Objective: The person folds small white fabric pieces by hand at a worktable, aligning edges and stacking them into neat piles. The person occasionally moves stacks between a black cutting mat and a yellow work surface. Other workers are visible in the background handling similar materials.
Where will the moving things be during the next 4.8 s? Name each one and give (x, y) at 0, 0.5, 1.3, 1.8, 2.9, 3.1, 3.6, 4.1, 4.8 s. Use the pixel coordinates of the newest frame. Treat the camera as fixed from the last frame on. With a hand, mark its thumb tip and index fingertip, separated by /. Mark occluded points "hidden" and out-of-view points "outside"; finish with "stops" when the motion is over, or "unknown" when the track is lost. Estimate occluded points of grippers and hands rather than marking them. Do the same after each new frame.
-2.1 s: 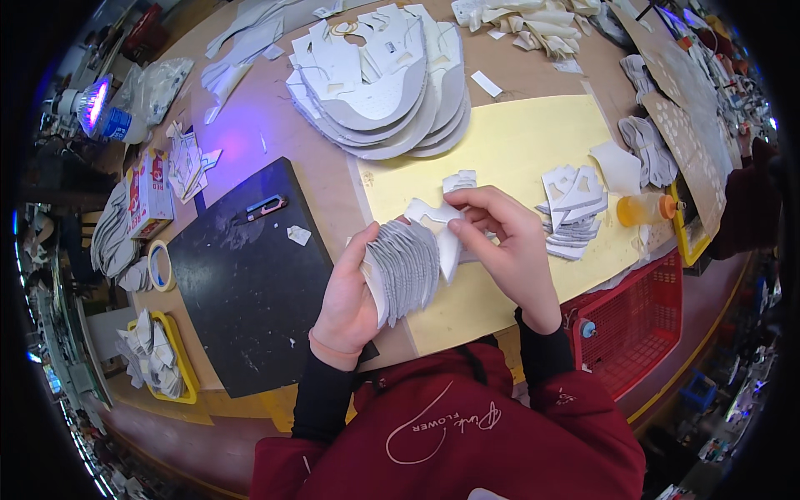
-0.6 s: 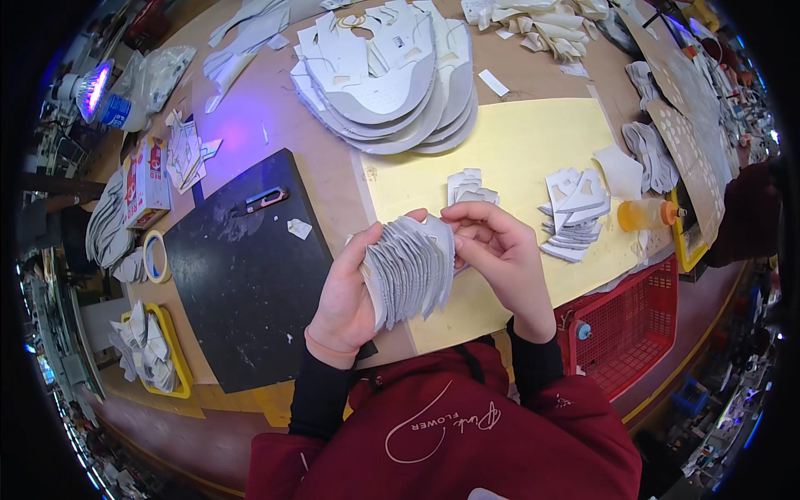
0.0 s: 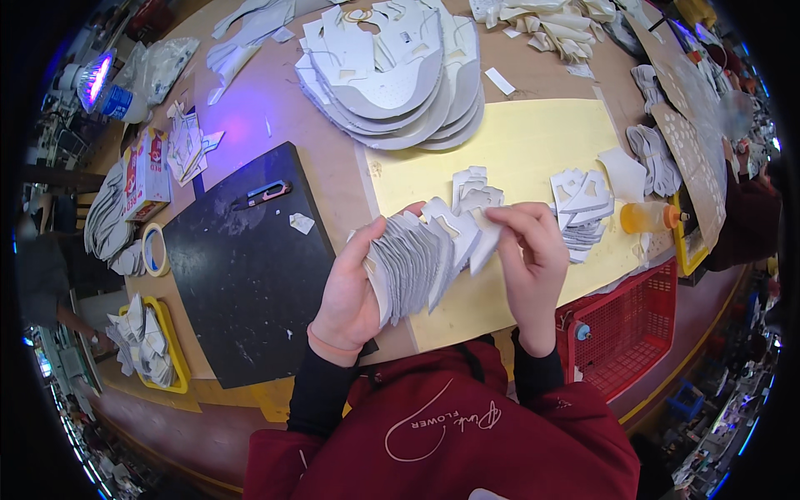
white fabric piece with cutout: (452, 230) (458, 232) (473, 238) hidden hidden hidden hidden hidden hidden
white fabric piece with cutout: hidden hidden hidden (444, 252) (443, 251) (460, 241) (574, 209) stops
right hand: (501, 238)/(491, 216) (477, 233)/(477, 207) (508, 233)/(504, 215) (459, 243)/(451, 222) (450, 247)/(446, 222) (484, 235)/(485, 210) (533, 229)/(533, 212) (490, 237)/(486, 224) (467, 245)/(465, 219)

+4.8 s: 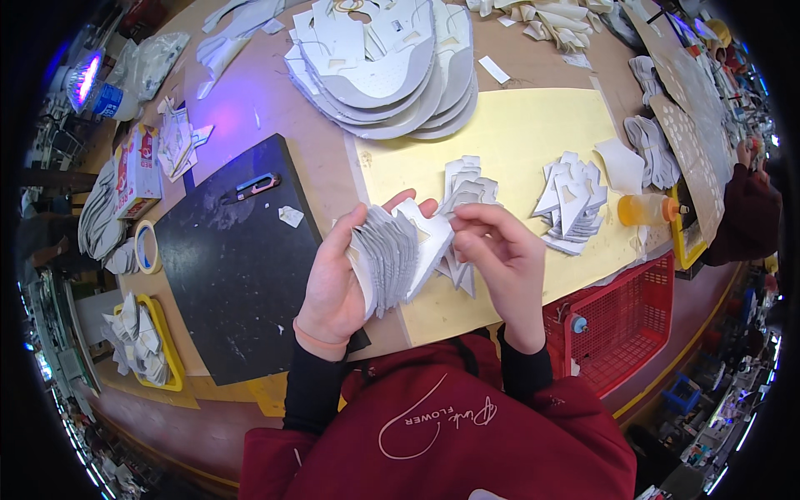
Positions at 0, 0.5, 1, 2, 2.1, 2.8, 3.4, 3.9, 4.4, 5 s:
white fabric piece with cutout: (426, 240) (430, 247) (432, 247) (570, 204) (570, 204) hidden hidden hidden hidden hidden
white fabric piece with cutout: hidden hidden hidden (440, 245) (441, 245) (565, 200) hidden hidden hidden hidden
white fabric piece with cutout: hidden hidden hidden hidden hidden hidden (465, 234) (557, 202) stops
left hand: (356, 206)/(412, 193) (362, 208)/(417, 200) (356, 206)/(412, 195) (352, 211)/(409, 203) (354, 212)/(411, 204) (362, 208)/(418, 195) (344, 203)/(398, 185) (348, 208)/(408, 186) (343, 216)/(398, 198) (362, 216)/(406, 208)
right hand: (460, 237)/(457, 210) (437, 232)/(437, 211) (453, 238)/(448, 208) (469, 239)/(474, 209) (465, 240)/(469, 211) (484, 234)/(482, 210) (491, 229)/(493, 213) (431, 242)/(424, 217) (432, 248)/(426, 240) (476, 228)/(477, 219)

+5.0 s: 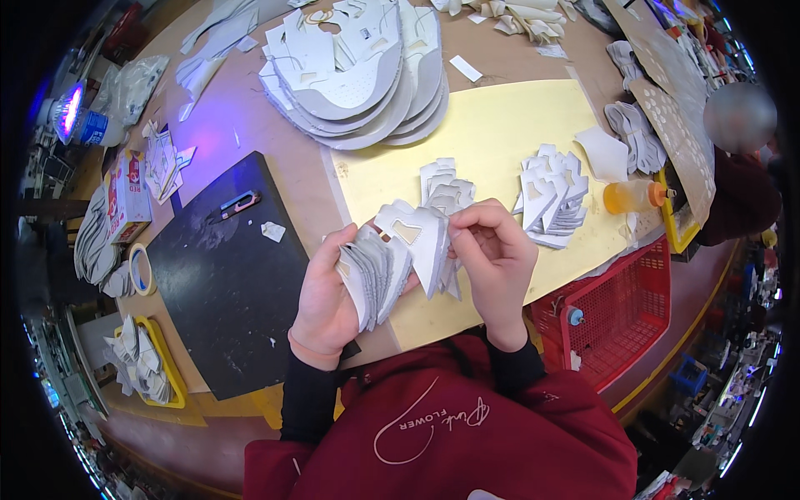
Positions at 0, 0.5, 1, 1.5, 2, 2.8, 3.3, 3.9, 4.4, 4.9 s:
small bunch of white fabric pieces: (418, 240) (439, 232) (526, 198) (526, 198) hidden hidden hidden hidden hidden hidden
white fabric piece with cutout: hidden hidden (394, 257) (397, 251) (525, 196) (525, 196) (525, 196) (525, 196) hidden hidden
white fabric piece with cutout: hidden hidden hidden hidden hidden hidden hidden (371, 257) (471, 228) (531, 193)
left hand: (341, 227)/(384, 215) (341, 224)/(396, 204) (341, 223)/(394, 200) (340, 223)/(395, 201) (342, 225)/(399, 201) (338, 220)/(395, 195) (333, 222)/(394, 193) (333, 224)/(390, 190) (322, 234)/(377, 193) (337, 234)/(384, 189)
right hand: (453, 230)/(453, 221) (465, 226)/(473, 192) (543, 208)/(548, 188) (425, 240)/(431, 228) (581, 205)/(588, 193) (388, 268)/(382, 247) (388, 266)/(385, 245) (385, 262)/(387, 251) (493, 229)/(500, 223) (529, 214)/(535, 195)

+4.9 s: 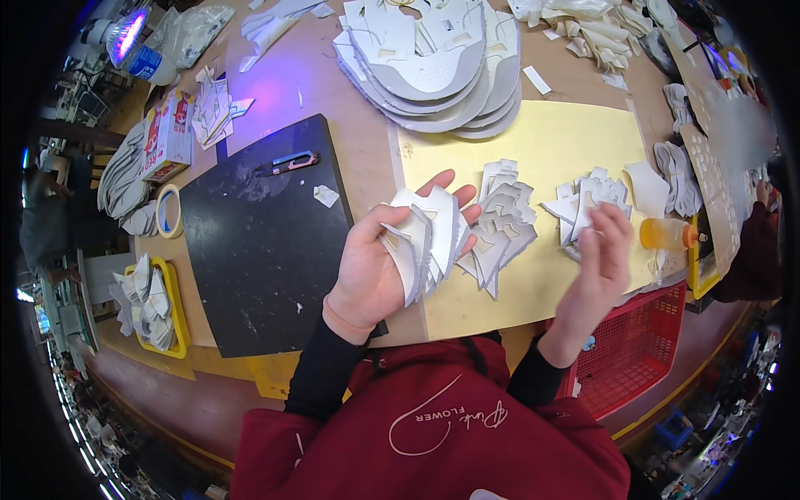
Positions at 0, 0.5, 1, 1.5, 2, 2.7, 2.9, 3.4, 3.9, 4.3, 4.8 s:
stack of small grey-white fabric pieces: (422, 241) (420, 241) (419, 242) (419, 241) (414, 244) (417, 235) (401, 225) (423, 243) (478, 253) (476, 260) (451, 274)
white fabric piece with cutout: hidden hidden hidden (432, 234) (453, 235) (599, 216) (599, 216) hidden hidden hidden hidden
white fabric piece with cutout: hidden hidden hidden hidden hidden (417, 238) (440, 239) (586, 212) hidden hidden hidden
left hand: (400, 209)/(450, 176) (405, 216)/(449, 173) (405, 214)/(448, 172) (407, 204)/(444, 175) (401, 206)/(442, 172) (398, 196)/(438, 170) (353, 180)/(415, 161) (421, 258)/(431, 206) (468, 277)/(451, 241) (466, 286)/(448, 252) (434, 275)/(441, 247)
right hand: (579, 229)/(587, 212) (443, 235)/(445, 229) (445, 233)/(445, 228) (437, 239)/(439, 235) (480, 231)/(486, 227) (462, 257)/(471, 233) (470, 244)/(486, 234) (559, 248)/(579, 215) (492, 250)/(530, 190) (483, 282)/(506, 232) (457, 279)/(478, 226)

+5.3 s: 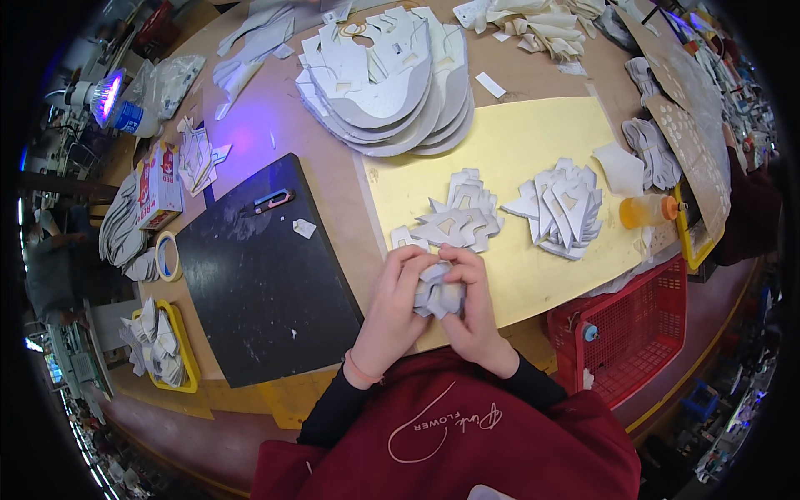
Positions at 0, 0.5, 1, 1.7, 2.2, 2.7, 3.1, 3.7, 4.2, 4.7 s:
stack of small grey-white fabric pieces: (438, 290) (435, 299) (413, 276) (421, 286) (430, 305) (426, 310) (424, 300) (449, 304) stops
yellow rubber band: hidden hidden hidden hidden hidden hidden hidden (322, 17) (358, 31) hidden
left hand: (432, 300)/(435, 260) (426, 303)/(427, 263) (420, 290)/(406, 255) (419, 304)/(409, 265) (421, 315)/(421, 274) (421, 314)/(419, 283) (429, 311)/(413, 260) (449, 313)/(450, 276) (444, 312)/(451, 285) (437, 312)/(444, 280)
right hand: (446, 305)/(447, 272) (447, 296)/(444, 268) (434, 299)/(439, 261) (440, 298)/(437, 265) (448, 311)/(445, 299) (446, 305)/(433, 284) (439, 319)/(462, 247) (432, 72)/(418, 52) (372, 36)/(377, 34) (502, 58)/(505, 60)

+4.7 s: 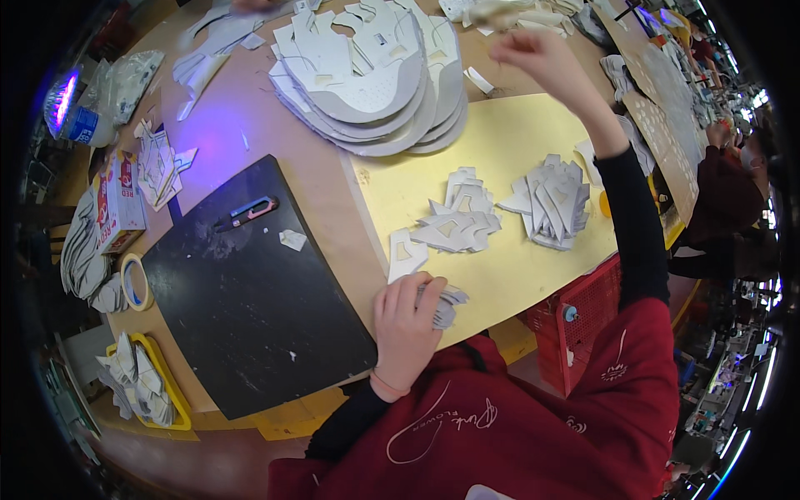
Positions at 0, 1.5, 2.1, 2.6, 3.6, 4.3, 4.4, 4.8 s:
stack of small grey-white fabric pieces: (442, 306) (433, 298) (419, 300) (417, 295) (415, 308) (423, 276) (426, 282) (456, 310)
yellow rubber band: hidden hidden (451, 284) (456, 279) (422, 267) hidden hidden hidden
left hand: (433, 312)/(441, 281) (436, 307)/(424, 268) (433, 307)/(400, 261) (427, 307)/(403, 254) (435, 310)/(397, 250) (434, 298)/(414, 258) (439, 302)/(419, 259) (441, 316)/(442, 281)
right hand: (493, 56)/(493, 58) (455, 310)/(465, 257) (446, 306)/(452, 249) (450, 283)/(447, 254) (426, 298)/(418, 294) (463, 297)/(457, 291) (453, 300)/(447, 292) (420, 248)/(404, 235)

